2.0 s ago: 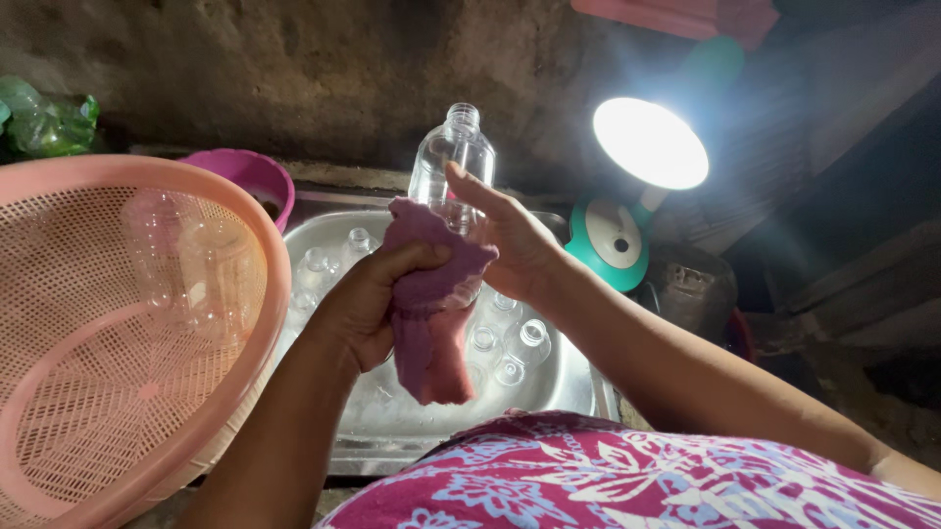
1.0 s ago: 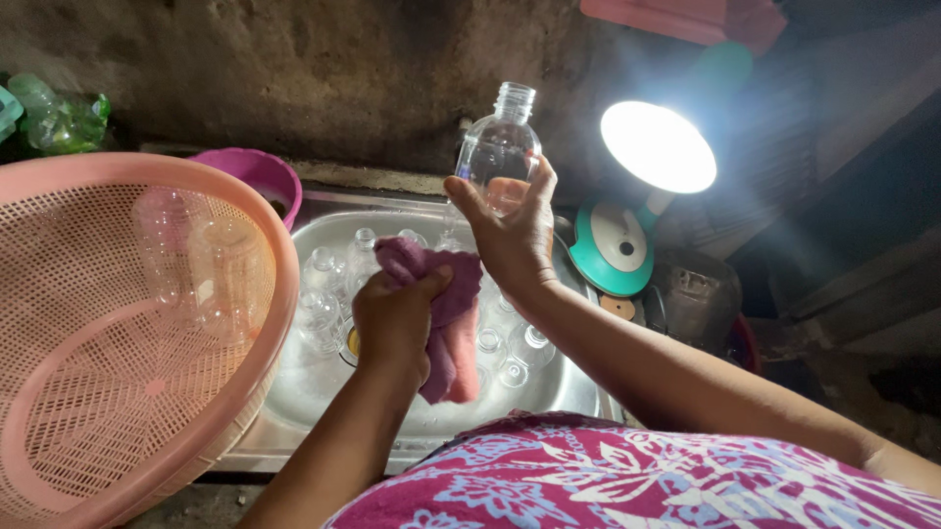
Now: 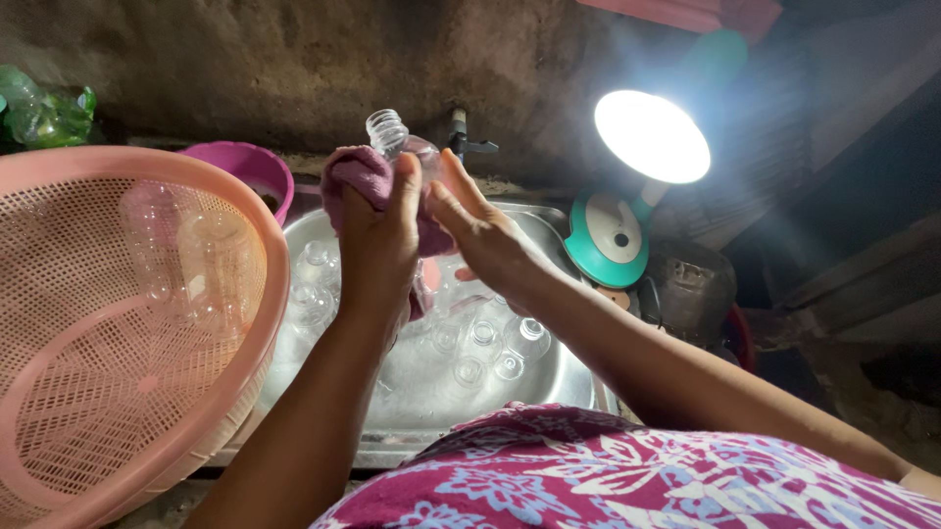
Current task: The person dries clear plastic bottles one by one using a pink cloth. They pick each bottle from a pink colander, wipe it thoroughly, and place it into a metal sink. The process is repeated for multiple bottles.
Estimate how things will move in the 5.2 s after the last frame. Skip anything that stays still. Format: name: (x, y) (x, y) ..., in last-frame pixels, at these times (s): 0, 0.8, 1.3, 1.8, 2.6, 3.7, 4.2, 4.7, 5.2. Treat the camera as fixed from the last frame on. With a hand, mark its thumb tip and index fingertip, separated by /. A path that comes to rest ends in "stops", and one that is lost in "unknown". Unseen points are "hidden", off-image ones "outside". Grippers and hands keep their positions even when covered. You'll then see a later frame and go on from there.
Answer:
pink and purple cloth: (375, 198) (387, 188) (432, 230) (458, 268) (444, 293) (374, 204) (372, 203) (406, 232) (452, 260)
clear plastic bottle: (415, 179) (419, 180) (437, 176) (465, 128) (475, 143) (427, 241) (407, 217) (416, 179) (436, 125)
left hand: (407, 160)/(389, 163) (390, 162)/(406, 160) (434, 190)/(451, 192) (435, 222)/(445, 217) (425, 232)/(425, 234) (332, 141)/(355, 141) (339, 114)/(359, 124) (366, 138)/(391, 139) (443, 201)/(438, 192)
right hand: (433, 192)/(450, 152) (446, 182)/(454, 147) (456, 172)/(472, 138) (449, 167)/(487, 123) (460, 163)/(493, 141) (464, 190)/(402, 248) (426, 244)/(426, 212) (454, 190)/(439, 200) (467, 167)/(455, 171)

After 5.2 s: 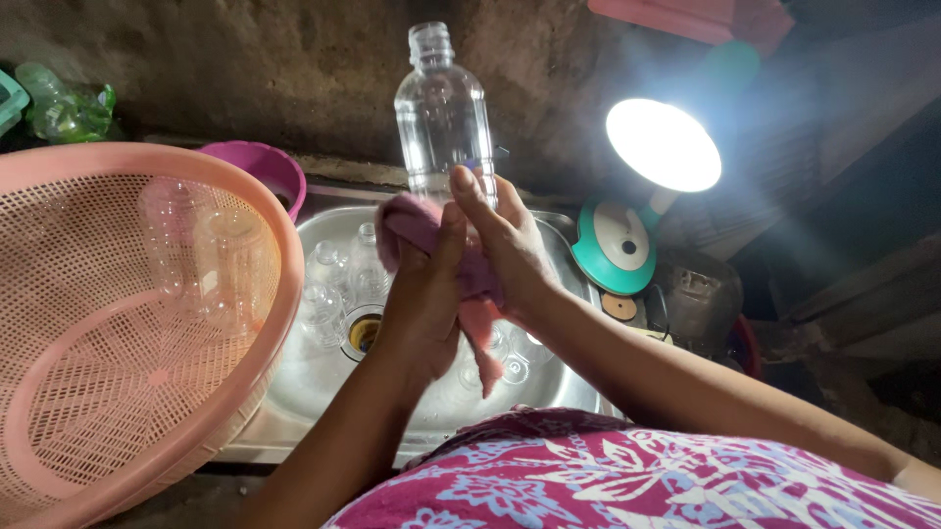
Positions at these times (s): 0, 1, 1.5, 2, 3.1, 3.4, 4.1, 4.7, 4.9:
pink and purple cloth: (456, 272) (444, 307) (426, 296) (450, 306) (418, 199) (425, 196) (308, 219) (304, 271) (304, 278)
clear plastic bottle: (444, 140) (433, 132) (405, 192) (390, 202) (403, 253) (382, 240) (73, 244) (184, 305) (198, 302)
left hand: (449, 214)/(444, 204) (444, 217)/(418, 253) (360, 170)/(403, 188) (405, 200)/(417, 217) (378, 199)/(430, 217) (364, 195)/(405, 209) (97, 261)/outside (211, 335)/(133, 256) (228, 338)/(170, 275)
right hand: (474, 181)/(461, 184) (446, 173)/(446, 176) (455, 157)/(395, 229) (427, 182)/(417, 245) (399, 178)/(420, 193) (439, 114)/(432, 145) (275, 179)/(276, 172) (255, 235)/(259, 231) (255, 247)/(259, 239)

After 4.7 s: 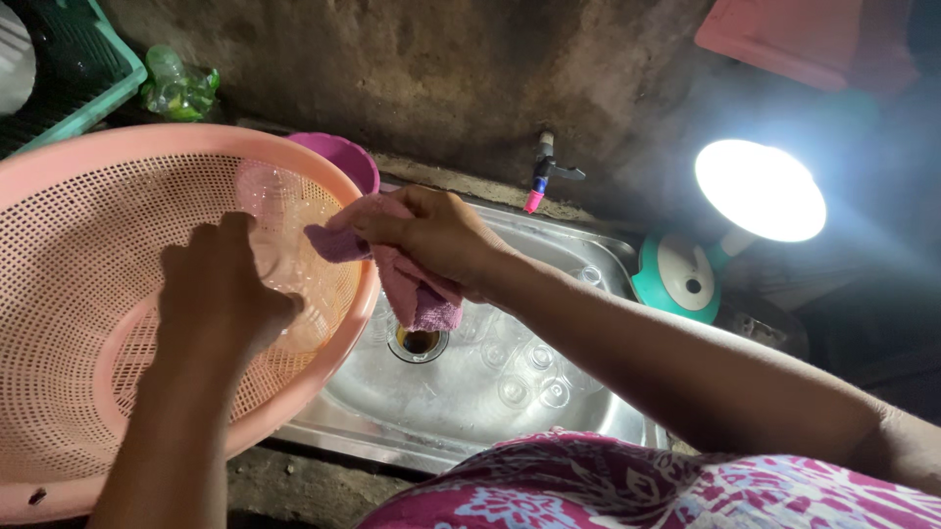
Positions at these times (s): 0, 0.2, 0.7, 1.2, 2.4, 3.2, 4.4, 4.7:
pink and purple cloth: (394, 262) (391, 268) (381, 276) (430, 247) (528, 242) (543, 244) (531, 255) (504, 284)
clear plastic bottle: (282, 276) (292, 276) (314, 285) (327, 281) hidden hidden hidden hidden
clear plastic bottle: hidden hidden hidden hidden (389, 312) (389, 312) (444, 316) (469, 302)
large pink colander: (169, 309) (169, 309) (169, 309) (169, 309) (237, 300) (255, 294) stops
left hand: (301, 308)/(247, 225) (312, 313)/(272, 248) (316, 309)/(311, 249) (337, 316)/(319, 241) (397, 238)/(389, 198) (448, 327)/(437, 297) (438, 231)/(427, 215) (427, 214)/(428, 219)
right hand: (360, 221)/(358, 218) (357, 232)/(356, 226) (349, 253)/(362, 231) (416, 214)/(423, 197) (539, 199)/(531, 198) (554, 198)/(545, 197) (531, 201)/(514, 208) (486, 232)/(483, 201)

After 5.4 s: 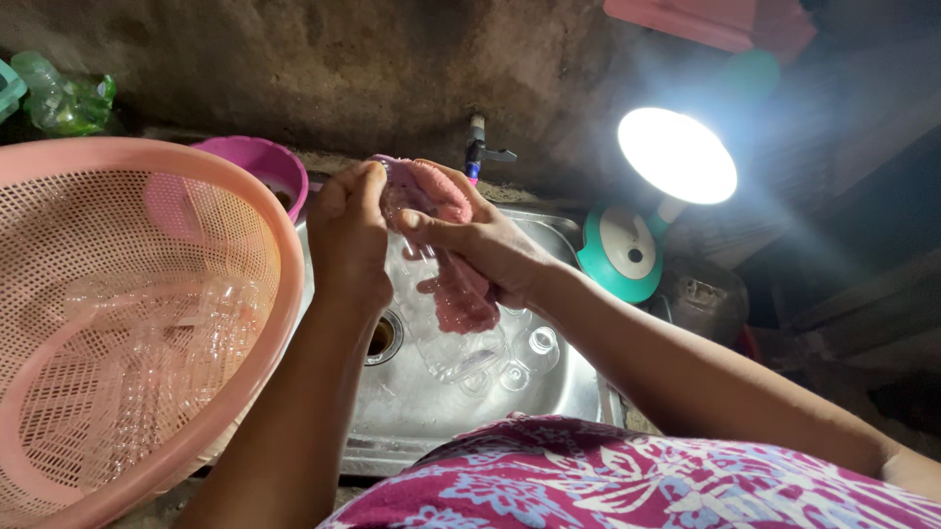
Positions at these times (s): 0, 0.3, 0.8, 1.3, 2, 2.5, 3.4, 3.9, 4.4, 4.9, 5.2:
pink and purple cloth: (448, 250) (447, 265) (437, 223) (442, 258) (414, 206) (384, 127) (389, 166) (370, 158) (389, 202) (365, 222) (343, 227)
clear plastic bottle: (438, 287) (432, 269) (398, 235) (423, 262) (351, 221) (352, 212) (348, 202) (320, 186) (307, 172) (313, 236) (287, 248)
left hand: (371, 168)/(379, 169) (356, 160)/(367, 155) (356, 151)/(380, 187) (418, 180)/(415, 188) (267, 160)/(307, 178) (288, 172)/(357, 164) (292, 171)/(363, 165) (266, 146)/(369, 145) (232, 119)/(283, 139) (277, 124)/(303, 154) (264, 139)/(293, 178)
right hand: (408, 217)/(409, 165) (417, 218)/(395, 191) (385, 195)/(403, 147) (425, 161)/(390, 185) (371, 174)/(372, 159) (338, 280)/(392, 141) (391, 249)/(365, 200) (338, 292)/(361, 169) (368, 112)/(345, 79) (303, 109)/(268, 146) (279, 106)/(233, 133)

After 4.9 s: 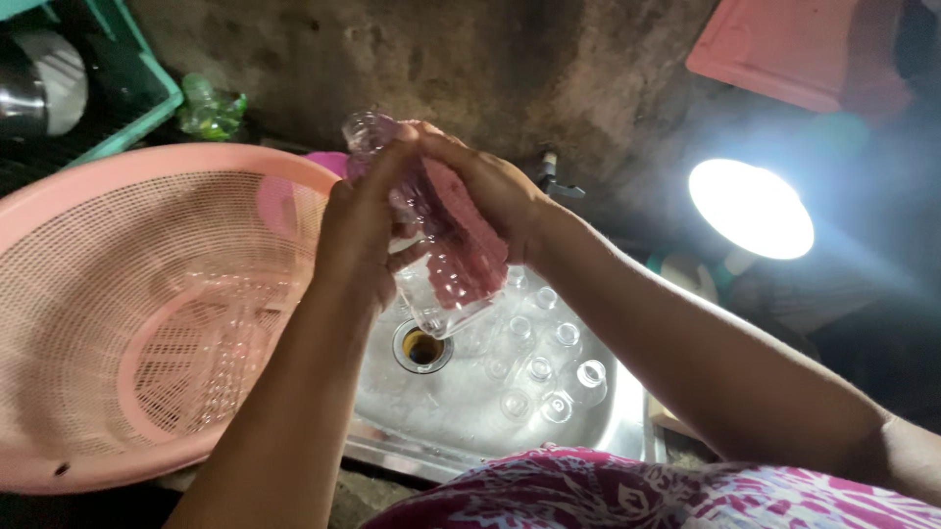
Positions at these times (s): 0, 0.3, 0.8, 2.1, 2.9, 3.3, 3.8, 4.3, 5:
pink and purple cloth: (456, 228) (439, 229) (428, 227) (354, 262) (281, 249) (258, 216) (230, 257) (239, 265) (235, 256)
clear plastic bottle: (422, 228) (405, 230) (406, 244) (307, 247) (201, 243) (162, 229) (169, 280) (189, 281) (208, 279)
left hand: (403, 137)/(413, 165) (394, 148)/(403, 183) (422, 181)/(413, 227) (296, 196)/(314, 239) (134, 216)/(201, 224) (77, 267)/(134, 272) (85, 292)/(133, 282) (119, 252)/(150, 263) (151, 241)/(186, 240)
right hand: (423, 127)/(387, 156) (406, 123)/(365, 142) (415, 133)/(379, 151) (316, 167)/(295, 202) (217, 296)/(257, 185) (188, 228)/(211, 156) (121, 263)/(179, 204) (142, 235)/(191, 212) (178, 210)/(215, 202)

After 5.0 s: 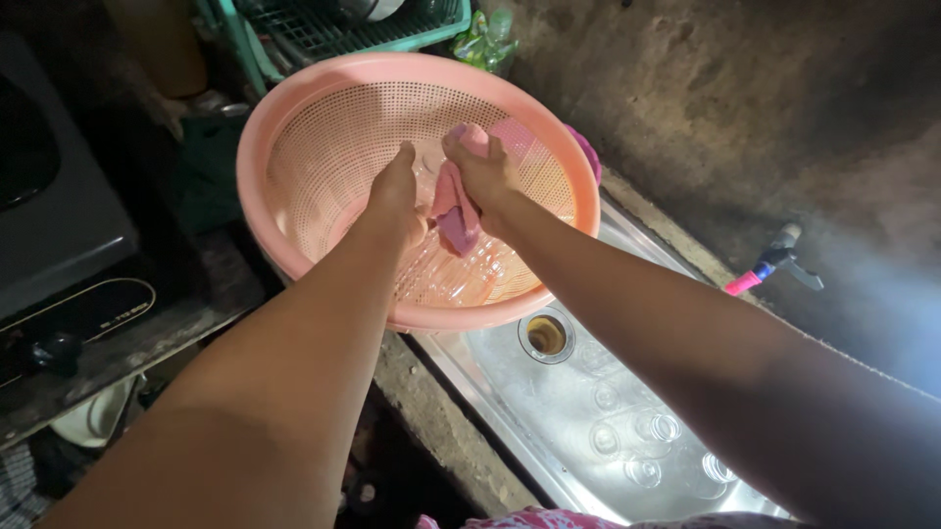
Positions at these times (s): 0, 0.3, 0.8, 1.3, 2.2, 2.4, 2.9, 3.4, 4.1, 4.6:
pink and purple cloth: (459, 194) (482, 192) (505, 204) (639, 195) (661, 341) (659, 343) (682, 351) (760, 336) (794, 349) (807, 354)
clear plastic bottle: (423, 198) (440, 195) (443, 224) hidden hidden hidden hidden hidden hidden hidden
clear plastic bottle: hidden hidden hidden hidden hidden hidden (569, 320) (646, 345) (745, 343) (780, 341)
left hand: (406, 146)/(426, 156) (432, 144)/(429, 151) (435, 160)/(428, 174) (595, 131)/(589, 126) (642, 294)/(597, 270) (639, 300)/(601, 267) (590, 309)/(583, 305) (675, 302)/(666, 291) (787, 217)/(772, 232) (844, 180)/(827, 201)
right hand: (447, 134)/(469, 138) (481, 135)/(506, 127) (502, 150)/(520, 144) (657, 130)/(634, 138) (658, 292)/(650, 287) (658, 300)/(658, 293) (682, 305)/(671, 301) (772, 285)/(747, 266) (854, 247)/(804, 217) (897, 282)/(819, 238)

